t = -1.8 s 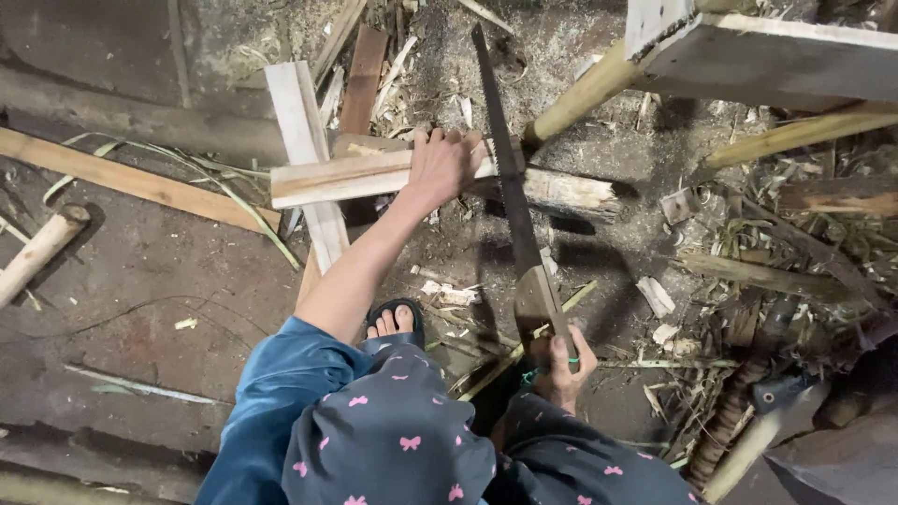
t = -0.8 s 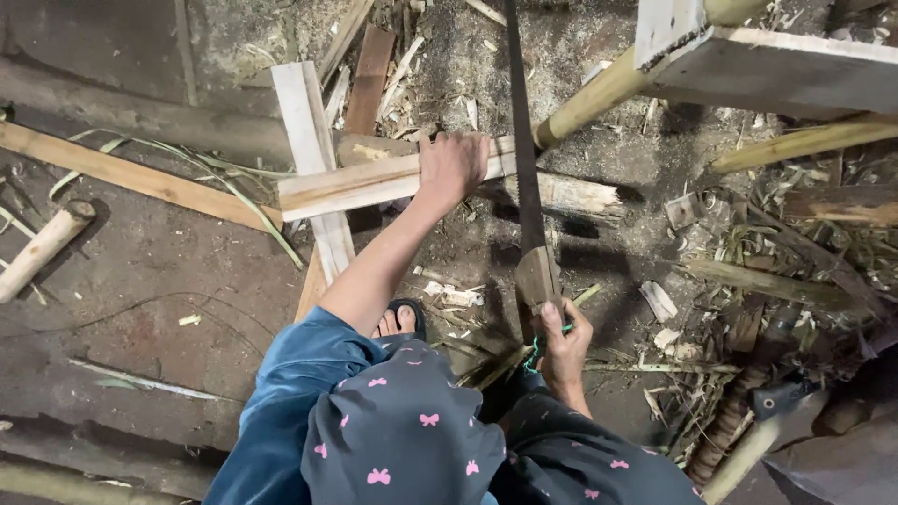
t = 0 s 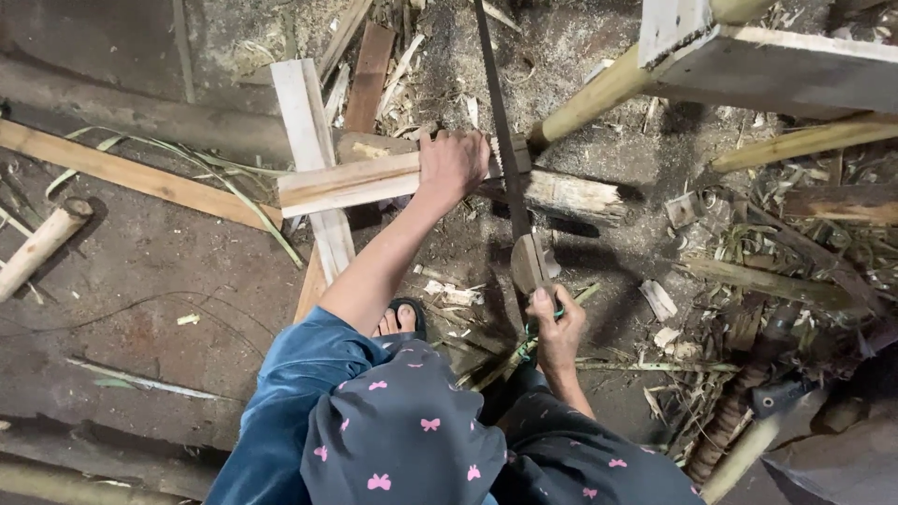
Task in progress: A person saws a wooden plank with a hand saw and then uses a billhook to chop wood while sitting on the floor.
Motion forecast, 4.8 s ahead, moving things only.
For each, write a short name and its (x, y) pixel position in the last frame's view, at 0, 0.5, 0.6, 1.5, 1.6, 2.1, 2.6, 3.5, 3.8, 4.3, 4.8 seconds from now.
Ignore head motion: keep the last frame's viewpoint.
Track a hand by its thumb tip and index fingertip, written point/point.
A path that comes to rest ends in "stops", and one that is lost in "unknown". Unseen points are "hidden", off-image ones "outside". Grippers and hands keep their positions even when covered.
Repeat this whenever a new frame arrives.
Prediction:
hand saw with wooden handle: (514, 189) (515, 188) (514, 189) (513, 186) (513, 191) (515, 186) (517, 234) (536, 218) (516, 191) (511, 187) (524, 253)
left hand: (482, 143)/(472, 154) (484, 142)/(473, 154) (484, 142)/(473, 154) (477, 134)/(469, 153) (480, 135)/(473, 154) (477, 190)/(480, 136) (468, 150)/(469, 143) (468, 158)/(471, 135) (467, 155)/(473, 137) (466, 149)/(469, 138) (463, 151)/(468, 131)
right hand: (536, 287)/(531, 306) (538, 286)/(530, 303) (539, 286)/(530, 303) (529, 297)/(529, 311) (526, 305)/(527, 321) (531, 296)/(530, 312) (532, 334)/(535, 348) (549, 343)/(548, 357) (530, 309)/(538, 333) (531, 305)/(534, 320) (548, 439)/(563, 430)

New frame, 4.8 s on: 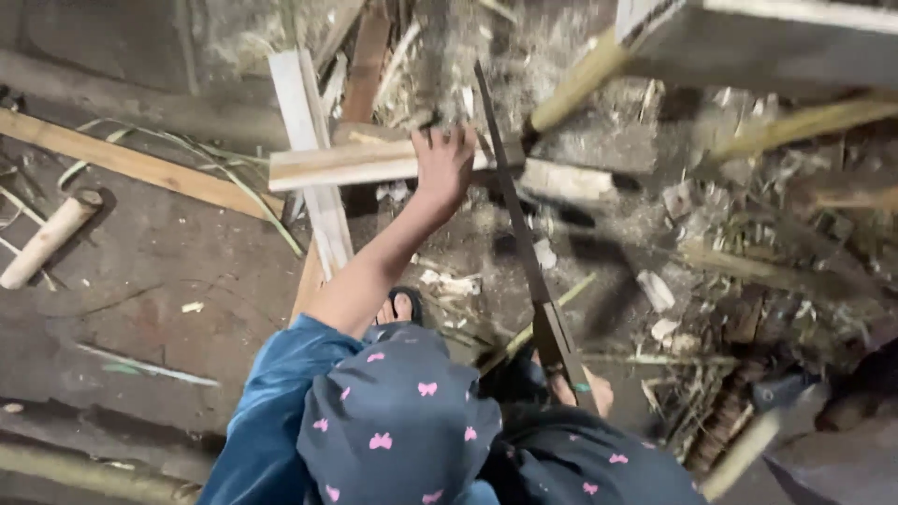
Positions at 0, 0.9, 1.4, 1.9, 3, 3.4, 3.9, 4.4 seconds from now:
hand saw with wooden handle: (525, 250) (517, 174) (508, 164) (505, 165) (523, 184) (581, 271) (641, 337) (641, 314)
short pale plank with brown streak: (393, 160) (395, 171) (395, 169) (392, 171) (406, 196) (332, 213) (408, 211) (425, 216)
left hand: (462, 145)/(467, 125) (466, 150)/(468, 141) (466, 150)/(467, 142) (464, 147)/(464, 143) (480, 171)/(477, 159) (396, 189)/(409, 179) (449, 209)/(477, 196) (475, 206)/(493, 197)
right hand: (547, 435)/(562, 427) (534, 295)/(534, 310) (531, 287)/(530, 306) (522, 280)/(524, 301) (525, 305)/(530, 316) (624, 420)/(623, 413) (620, 469)/(623, 441) (725, 417)/(748, 426)

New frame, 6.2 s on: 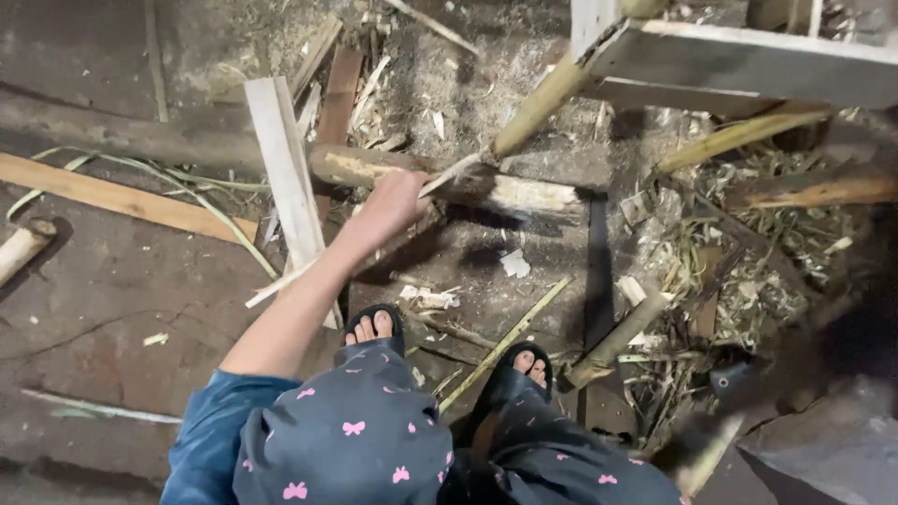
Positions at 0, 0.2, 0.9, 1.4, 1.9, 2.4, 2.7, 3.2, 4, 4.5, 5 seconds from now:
short pale plank with brown streak: (375, 224) (370, 217) (374, 219) (373, 215) (377, 197) (383, 233) (370, 201) (366, 207) (371, 223) (472, 293) (492, 306)
billhook with curved blade: (688, 442) (559, 279) (497, 249) (498, 252) (505, 231) (500, 268) (502, 246) (520, 249) (513, 254) (523, 329) (530, 381)
left hand: (426, 203)/(427, 191) (424, 200)/(425, 202) (421, 198)/(421, 203) (421, 201)/(418, 205) (411, 199)/(409, 195) (402, 210)/(401, 210) (396, 207)/(403, 201) (395, 198)/(410, 187) (394, 210)/(413, 200) (458, 261)/(473, 258) (490, 269)/(503, 262)
right hand: (648, 460)/(637, 445) (580, 411)/(589, 380) (531, 348)/(526, 352) (536, 348)/(532, 353) (535, 334)/(532, 332) (540, 351)/(536, 334) (541, 354)/(540, 353) (551, 356)/(555, 349) (552, 369)/(552, 365) unknown

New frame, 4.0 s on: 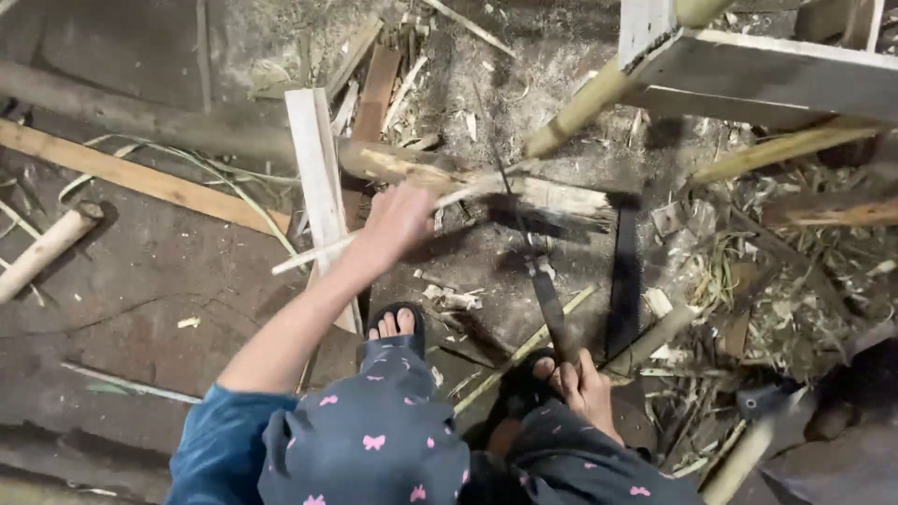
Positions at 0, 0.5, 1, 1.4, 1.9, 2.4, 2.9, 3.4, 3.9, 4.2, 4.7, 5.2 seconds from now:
short pale plank with brown streak: (396, 220) (497, 297) (517, 312) (396, 225) (408, 197) (407, 209) (441, 271) (468, 232) (479, 216) stops
billhook with curved blade: (532, 260) (535, 336) (538, 387) (523, 273) (525, 249) (523, 258) (570, 247) (648, 204) (607, 211) (548, 236) (544, 238) (540, 240)
left hand: (419, 209)/(438, 201) (485, 264)/(500, 263) (517, 275)/(532, 269) (416, 216)/(417, 225) (420, 208)/(417, 215) (423, 215)/(419, 220) (455, 271)/(467, 268) (480, 238)/(484, 217) (469, 225)/(478, 212) (471, 227)/(477, 227) (474, 228)/(481, 206) (471, 224)/(478, 202)

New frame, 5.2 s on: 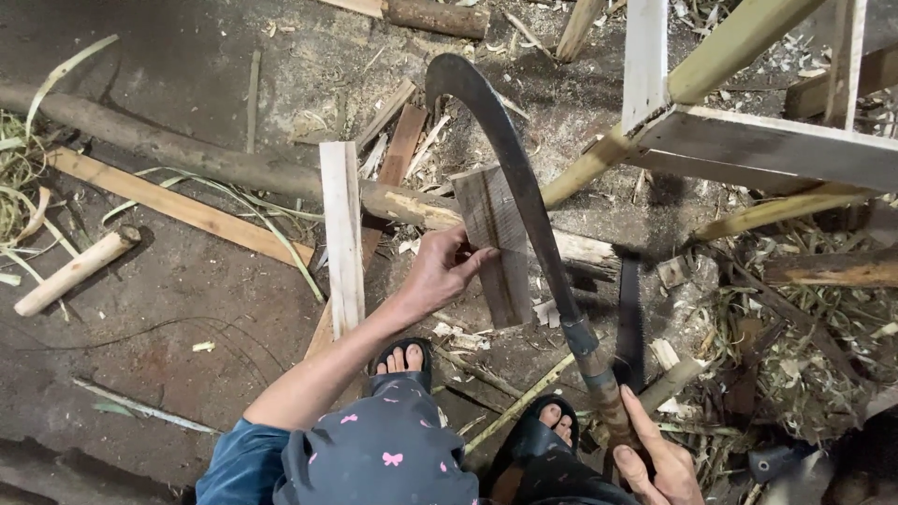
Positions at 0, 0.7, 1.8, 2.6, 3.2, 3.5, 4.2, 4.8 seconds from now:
short pale plank with brown streak: (495, 250) (446, 251) (444, 258) (453, 241) (453, 260) (458, 252) (417, 255) (431, 248)
billhook with curved blade: (556, 274) (552, 295) (549, 299) (552, 298) (550, 299) (545, 298) (518, 314) (519, 317)
left hand: (491, 253)/(499, 233) (456, 237)/(465, 222) (449, 253)/(454, 241) (463, 247)/(469, 221) (464, 250)/(474, 237) (466, 248)/(470, 233) (426, 266)/(424, 262) (461, 252)/(451, 208)
right hand: (620, 452)/(626, 395) (640, 467)/(647, 413) (630, 456)/(625, 395) (631, 456)/(619, 399) (613, 462)/(603, 406) (615, 461)/(607, 405) (611, 444)/(604, 392) (584, 463)/(589, 422)

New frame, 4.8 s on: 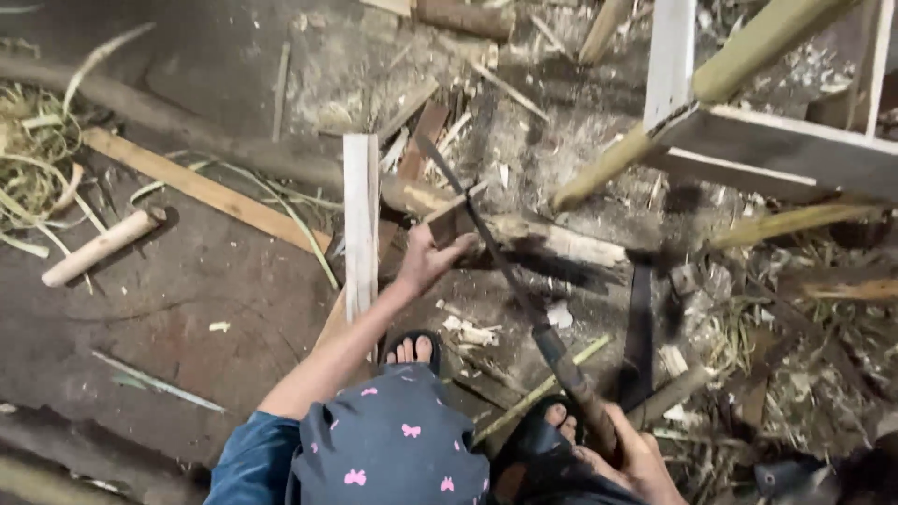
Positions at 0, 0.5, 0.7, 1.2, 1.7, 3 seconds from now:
short pale plank with brown streak: (442, 229) (444, 232) (456, 229) (464, 199) (436, 230) (574, 284)
billhook with curved blade: (526, 306) (540, 312) (553, 310) (538, 276) (526, 293) (574, 299)
long whitish plank: (361, 238) (361, 238) (349, 224) (346, 221) (322, 220) (355, 217)
left hand: (471, 233)/(463, 190) (448, 224)/(458, 212) (456, 223)/(454, 227) (472, 216)/(483, 199) (441, 241)/(432, 235) (555, 313)/(539, 320)
right hand: (584, 450)/(592, 410) (603, 476)/(600, 449) (614, 475)/(607, 445) (564, 435)/(561, 405) (551, 434)/(548, 397) (654, 260)/(620, 269)

